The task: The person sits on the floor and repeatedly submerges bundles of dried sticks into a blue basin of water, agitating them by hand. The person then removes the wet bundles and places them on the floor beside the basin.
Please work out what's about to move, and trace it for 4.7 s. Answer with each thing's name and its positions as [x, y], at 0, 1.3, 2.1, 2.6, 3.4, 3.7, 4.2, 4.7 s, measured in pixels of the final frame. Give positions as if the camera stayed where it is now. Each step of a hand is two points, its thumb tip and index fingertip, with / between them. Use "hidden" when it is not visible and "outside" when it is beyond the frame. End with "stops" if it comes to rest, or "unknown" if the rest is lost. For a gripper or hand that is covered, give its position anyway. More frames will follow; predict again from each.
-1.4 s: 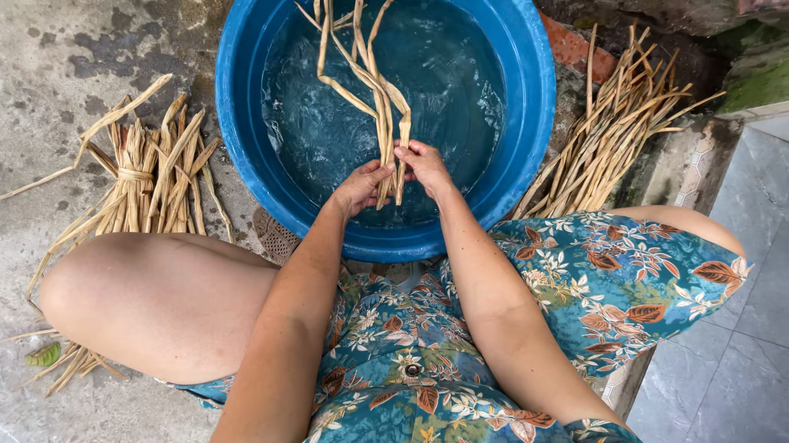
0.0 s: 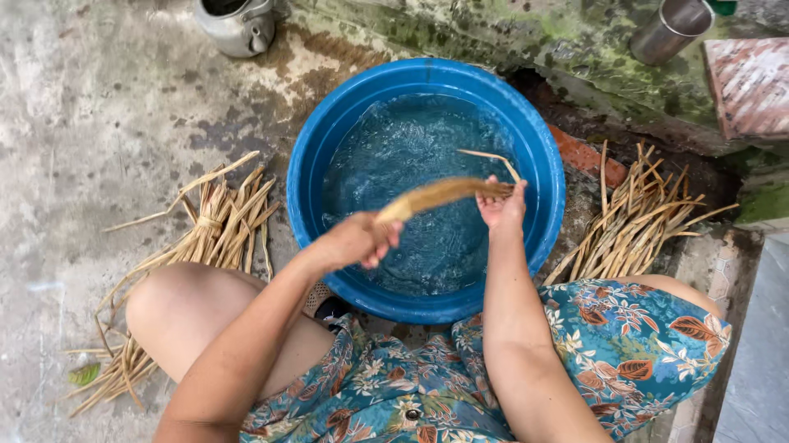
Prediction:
small bundle of dried sticks: [438, 192] [403, 180] [456, 195] [394, 161] [382, 174] [443, 179] [696, 303] [604, 311]
left hand: [395, 223]/[388, 242] [391, 261]/[383, 261] [445, 284]/[433, 292] [412, 238]/[407, 219] [395, 174]/[408, 181] [351, 148]/[357, 150] [417, 148]/[430, 135] [140, 261]/[142, 250]
right hand: [525, 165]/[500, 170] [390, 236]/[397, 218] [444, 201]/[441, 204] [394, 199]/[390, 197] [414, 249]/[419, 238] [540, 218]/[547, 212] [662, 327]/[659, 329] [575, 345]/[582, 349]

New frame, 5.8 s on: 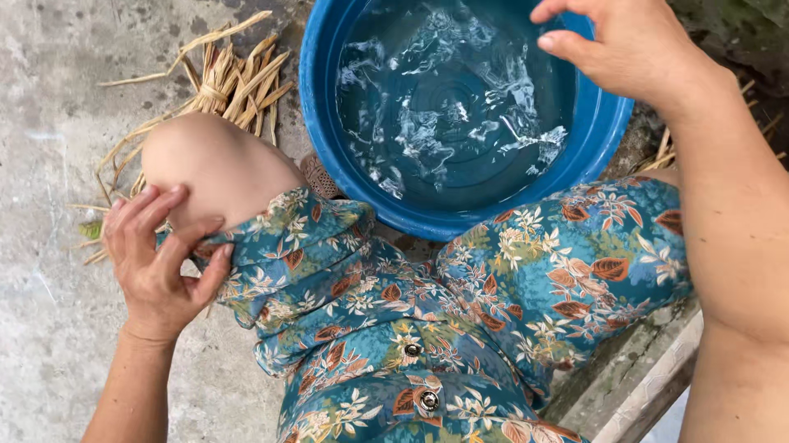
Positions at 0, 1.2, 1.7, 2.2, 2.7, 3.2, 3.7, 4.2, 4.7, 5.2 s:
small bundle of dried sticks: hidden [265, 112] [269, 133] outside [403, 82] [420, 76] [405, 108] [400, 71] [418, 68] [430, 78]
left hand: [228, 242]/[207, 231] [260, 160]/[238, 135] [258, 185]/[243, 181] [139, 19]/outside [395, 73]/[408, 12] [410, 168]/[399, 150] [421, 153]/[417, 155] [401, 98]/[433, 107] [426, 95]/[446, 106] [432, 115]/[449, 118]
right hand: [557, 49]/[558, 22] [689, 114]/[679, 95] [629, 129]/[621, 106] [563, 126]/[558, 101] [577, 127]/[578, 105] [534, 96]/[551, 66] [422, 156]/[434, 162] [398, 109]/[405, 107] [421, 104]/[434, 96] [429, 104]/[436, 100]

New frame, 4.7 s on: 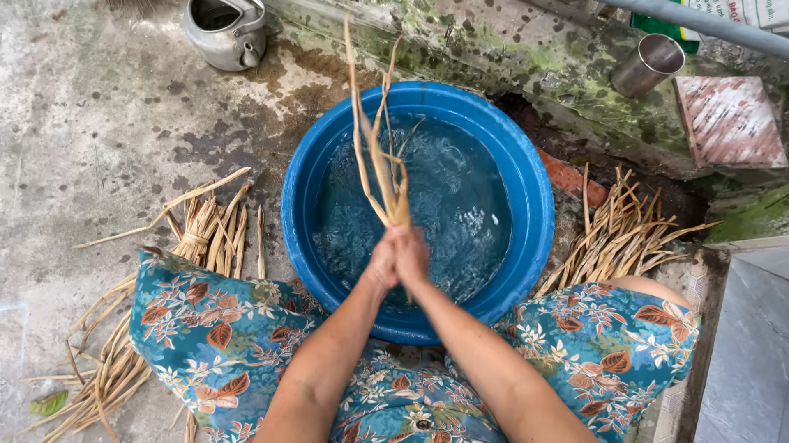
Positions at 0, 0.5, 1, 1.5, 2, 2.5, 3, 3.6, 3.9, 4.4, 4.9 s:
small bundle of dried sticks: [387, 191] [399, 197] [413, 207] [391, 194] [405, 187] [422, 226] [413, 203] [407, 193] [421, 200] [454, 245] [417, 204]
left hand: [401, 213]/[418, 218] [408, 227]/[422, 226] [402, 239]/[418, 247] [382, 223]/[407, 232] [408, 248]/[400, 247] [433, 264]/[431, 265] [405, 212]/[432, 213] [401, 198]/[425, 206] [427, 199]/[439, 205] [466, 292]/[462, 276] [409, 190]/[436, 197]
right hand: [398, 221]/[407, 212] [406, 220]/[409, 215] [404, 233]/[400, 235] [385, 232]/[388, 222] [424, 231]/[419, 241] [417, 243]/[422, 246] [419, 206]/[427, 197] [408, 208]/[407, 199] [419, 203]/[421, 193] [433, 233]/[434, 233] [408, 194]/[408, 191]

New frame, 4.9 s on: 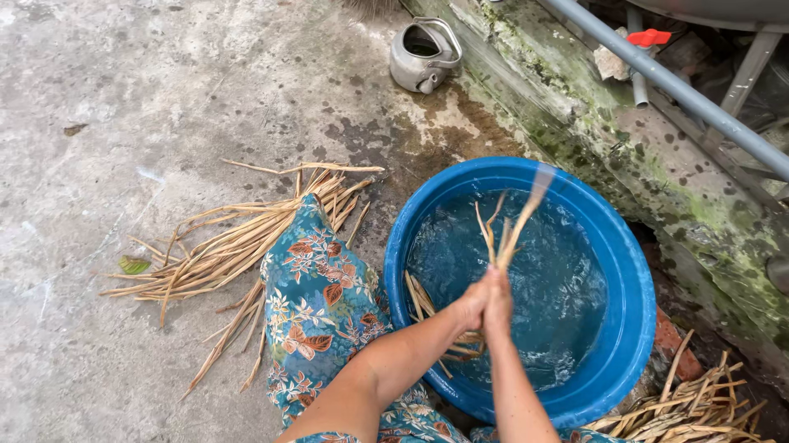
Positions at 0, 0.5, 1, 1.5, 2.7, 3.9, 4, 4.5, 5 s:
small bundle of dried sticks: [496, 277] [495, 290] [525, 321] [525, 294] [535, 282] [548, 320] [553, 320] [485, 261] [472, 274]
left hand: [499, 262]/[519, 281] [503, 270]/[519, 289] [543, 324]/[528, 342] [534, 308]/[536, 305] [538, 289]/[533, 286] [554, 323]/[540, 333] [562, 325]/[554, 332] [479, 262]/[452, 241] [462, 327]/[455, 319]
right hand: [499, 265]/[496, 262] [508, 273]/[503, 271] [551, 275]/[541, 265] [614, 284]/[609, 275] [654, 325]/[605, 296] [592, 268]/[582, 263] [623, 285]/[602, 270] [549, 317]/[551, 317] [479, 334]/[477, 339]

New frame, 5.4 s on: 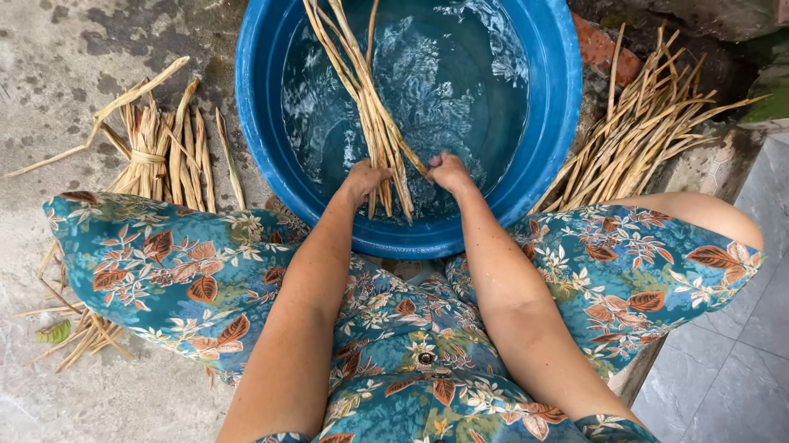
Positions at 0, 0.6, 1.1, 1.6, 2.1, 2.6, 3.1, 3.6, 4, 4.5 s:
small bundle of dried sticks: [370, 108] [368, 97] [376, 104] [384, 100] [412, 102] [380, 70] [442, 145] [387, 83] [436, 137] [396, 90]
left hand: [400, 164]/[395, 160] [404, 187]/[399, 183] [402, 162]/[400, 156] [407, 158]/[404, 157] [436, 185]/[426, 203] [353, 134]/[351, 144] [393, 182]/[386, 206] [381, 175]/[382, 192] [380, 169]/[370, 197] [398, 161]/[392, 188]
right hand: [413, 167]/[418, 154] [386, 175]/[387, 176] [386, 170]/[386, 175] [383, 187]/[377, 185] [408, 121]/[406, 126] [444, 79]/[416, 92] [502, 79]/[476, 79] [371, 102]/[366, 100] [516, 72]/[491, 76] [385, 100]/[378, 104]

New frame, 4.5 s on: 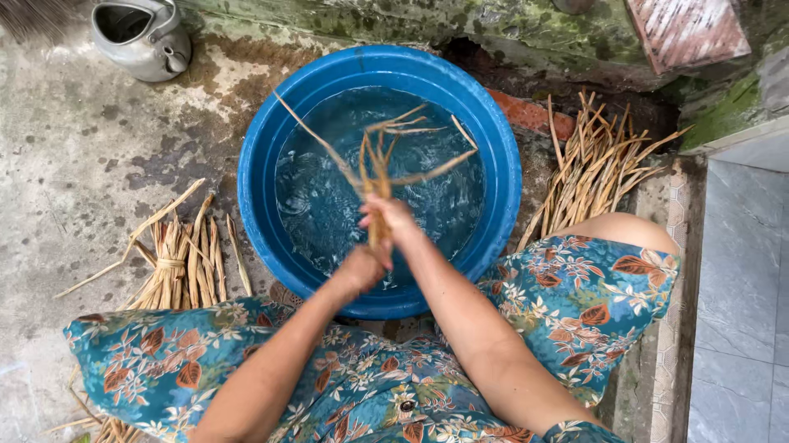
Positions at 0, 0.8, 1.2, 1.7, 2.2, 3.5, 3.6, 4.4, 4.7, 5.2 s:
small bundle of dried sticks: [376, 178] [391, 183] [359, 155] [356, 173] [372, 195] [385, 184] [389, 185] [385, 178] [350, 182] [358, 163]
left hand: [386, 236]/[384, 261] [398, 259]/[395, 280] [357, 225]/[362, 226] [363, 245]/[359, 248] [408, 260]/[403, 276] [361, 240]/[343, 247] [370, 244]/[358, 253] [366, 222]/[375, 235] [332, 179]/[334, 191] [295, 142]/[302, 142]
right hand: [367, 187]/[363, 192] [380, 194]/[378, 203] [449, 161]/[434, 164] [413, 212]/[412, 211] [365, 225]/[365, 226] [382, 240]/[387, 231] [374, 261]/[374, 244] [352, 244]/[350, 249] [353, 246]/[358, 247] [420, 179]/[430, 177]

